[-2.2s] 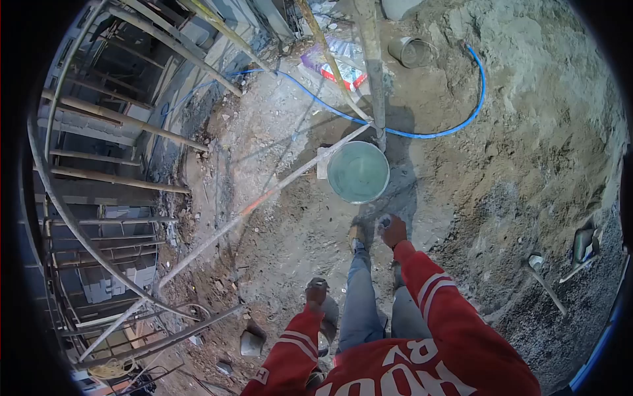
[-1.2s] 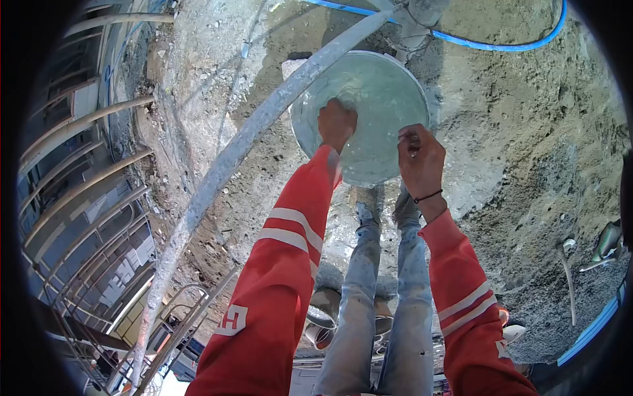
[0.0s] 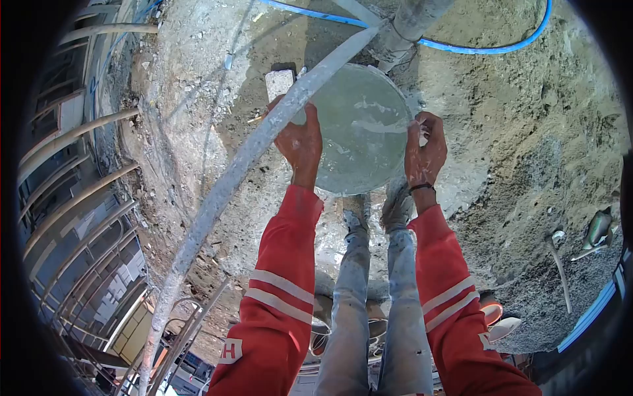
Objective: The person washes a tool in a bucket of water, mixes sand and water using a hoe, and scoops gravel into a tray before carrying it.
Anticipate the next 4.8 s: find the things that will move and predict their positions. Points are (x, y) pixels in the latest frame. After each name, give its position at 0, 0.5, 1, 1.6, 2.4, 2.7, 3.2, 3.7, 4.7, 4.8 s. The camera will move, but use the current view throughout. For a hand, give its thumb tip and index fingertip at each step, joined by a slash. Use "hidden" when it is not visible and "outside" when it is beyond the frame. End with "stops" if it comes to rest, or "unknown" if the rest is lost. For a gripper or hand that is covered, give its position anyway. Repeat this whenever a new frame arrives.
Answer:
large white paint bucket: (350, 130) (351, 129) (361, 143) (433, 300) (492, 282) (497, 278) (505, 277) (508, 274) (513, 271) (514, 272)
left hand: (311, 100)/(281, 94) (320, 190)/(317, 180) (227, 219)/(199, 215) (327, 316)/(318, 301) (473, 289)/(461, 280) (490, 286)/(482, 279) (501, 284)/(495, 283) (512, 281)/(503, 275) (525, 271)/(514, 267) (526, 271)/(515, 268)
right hand: (413, 118)/(420, 112) (417, 155)/(412, 164) (341, 171)/(344, 189) (433, 350)/(430, 338) (502, 332)/(498, 332) (508, 322)/(503, 324) (517, 312)/(512, 312) (517, 304)/(515, 303) (524, 293)/(522, 291) (525, 293)/(523, 291)

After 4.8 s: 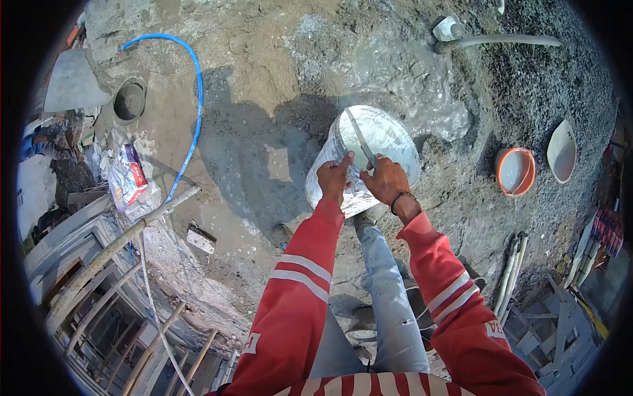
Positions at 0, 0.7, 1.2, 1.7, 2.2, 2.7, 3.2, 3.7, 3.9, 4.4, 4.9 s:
large white paint bucket: (363, 160) (362, 157) (360, 152) (360, 153) (354, 160) (314, 199) (219, 217) (207, 228) (199, 231) (206, 217) (206, 217)
left hand: (352, 150)/(343, 164) (354, 142)/(344, 158) (353, 122)/(343, 141) (352, 121)/(342, 136) (356, 149)/(342, 161) (282, 221)/(278, 220) (202, 245)/(201, 241) (198, 250)/(197, 248) (192, 259)/(190, 259) (260, 299)/(257, 292) (246, 279)/(239, 271)
right hand: (364, 171)/(374, 166) (362, 165)/(372, 163) (365, 138)/(374, 139) (365, 136)/(373, 137) (367, 163)/(377, 164) (284, 239)/(299, 242) (180, 272)/(191, 267) (179, 265)/(185, 259) (183, 266)/(189, 256) (348, 118)/(351, 107) (542, 47)/(530, 26)

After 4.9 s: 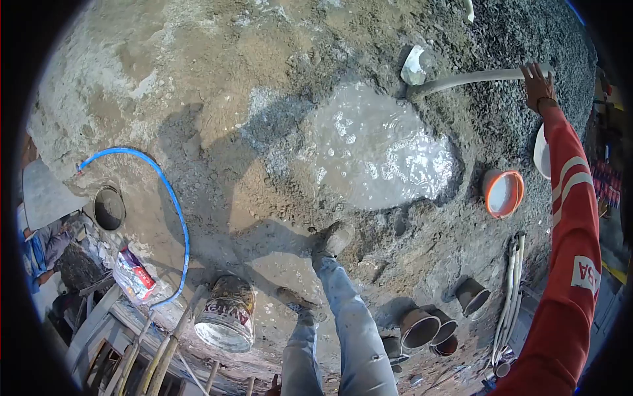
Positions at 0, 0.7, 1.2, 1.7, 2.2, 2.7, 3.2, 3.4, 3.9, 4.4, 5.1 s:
wooden-handled hoe: (469, 77) (436, 113) (229, 135) (194, 108) (236, 156) (263, 67) (232, 134) (230, 142) (317, 123) (273, 46) (228, 162)
left hand: (282, 369)/(272, 361) (223, 298)/(220, 290) (216, 135)/(208, 133) (188, 95)/(181, 94) (245, 140)/(244, 140) (278, 62)/(270, 58) (233, 135)/(226, 133) (236, 140)/(236, 140) (328, 89)/(323, 93) (288, 19)/(282, 22) (237, 154)/(234, 155)
right hand: (537, 93)/(523, 63) (471, 180)/(478, 175) (189, 263)/(205, 254) (166, 171)/(176, 164) (215, 223)/(234, 215) (267, 177)/(279, 164) (198, 199)/(211, 193) (193, 192)/(209, 192) (377, 224)/(384, 208) (253, 135)/(267, 123) (201, 222)/(214, 220)

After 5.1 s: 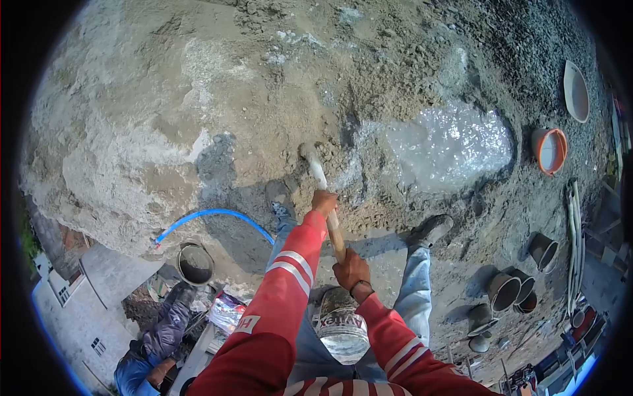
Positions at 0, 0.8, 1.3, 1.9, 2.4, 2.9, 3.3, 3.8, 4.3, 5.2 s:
wooden-handled hoe: (324, 196) (345, 201) (301, 218) (392, 235) (375, 222) (299, 184) (334, 218) (391, 240) (400, 256) (342, 268)
left hand: (336, 190)/(332, 190) (354, 185)/(350, 192) (312, 216)/(306, 215) (378, 212)/(379, 213) (385, 209)/(382, 213) (304, 174)/(293, 173) (343, 208)/(336, 209) (376, 217)/(376, 219) (407, 248)/(407, 249) (341, 251)/(341, 252)
right hand: (338, 262)/(346, 256) (420, 263)/(420, 254) (319, 283)/(325, 274) (455, 285)/(452, 274) (444, 279)/(444, 270) (326, 249)/(330, 239) (360, 283)/(365, 274) (448, 288)/(448, 279) (464, 299)/(465, 291) (388, 295)/(387, 285)

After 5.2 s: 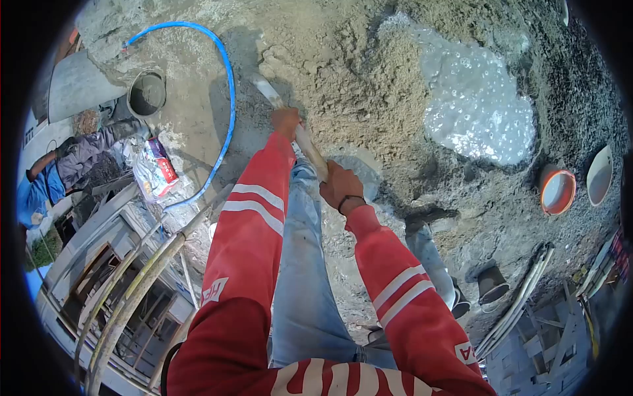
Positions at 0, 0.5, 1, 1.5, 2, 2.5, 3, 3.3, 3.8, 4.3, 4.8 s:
wooden-handled hoe: (288, 119) (403, 180) (352, 153) (326, 120) (398, 187) (455, 147) (257, 135) (265, 150) (381, 207) (471, 230) (419, 258)
left hand: (298, 108)/(298, 110) (410, 172)/(399, 171) (383, 171)/(370, 165) (330, 106)/(328, 110) (405, 176)/(402, 178) (457, 121)/(454, 127) (260, 114)/(258, 118) (271, 135)/(273, 142) (382, 185)/(382, 190) (477, 216)/(475, 223) (412, 229)/(409, 234)
right hand: (326, 184)/(330, 171) (446, 246)/(448, 237) (412, 248)/(415, 234) (351, 193)/(359, 182) (426, 252)/(431, 249) (532, 219)/(535, 207) (318, 203)/(320, 188) (305, 209)/(308, 193) (420, 258)/(424, 247) (531, 264)/(533, 256) (464, 313)/(469, 303)

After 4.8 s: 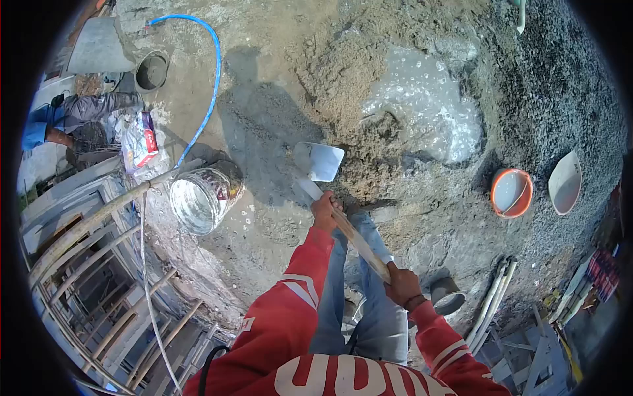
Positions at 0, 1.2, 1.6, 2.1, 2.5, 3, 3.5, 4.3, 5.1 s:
wooden-handled hoe: (334, 211) (423, 222) (450, 220) (405, 286) (446, 297) (466, 295) (475, 280) (500, 259) (390, 260)
orange bucket: (511, 193) (511, 193) (511, 193) (511, 193) (511, 193) (525, 191) (558, 150) (557, 134) (557, 134)
left hand: (331, 188)/(329, 192) (410, 203)/(411, 208) (456, 206)/(459, 214) (390, 267)/(391, 276) (435, 280)/(436, 288) (461, 276)/(460, 285) (467, 264)/(468, 272) (492, 247)/(491, 252) (382, 246)/(383, 246)
right hand: (386, 279)/(391, 267) (481, 238)/(478, 229) (517, 221)/(517, 216) (502, 224)/(506, 223) (518, 189)/(515, 191) (554, 189)/(556, 195) (583, 149)/(583, 153) (581, 135)/(582, 139) (432, 266)/(429, 256)

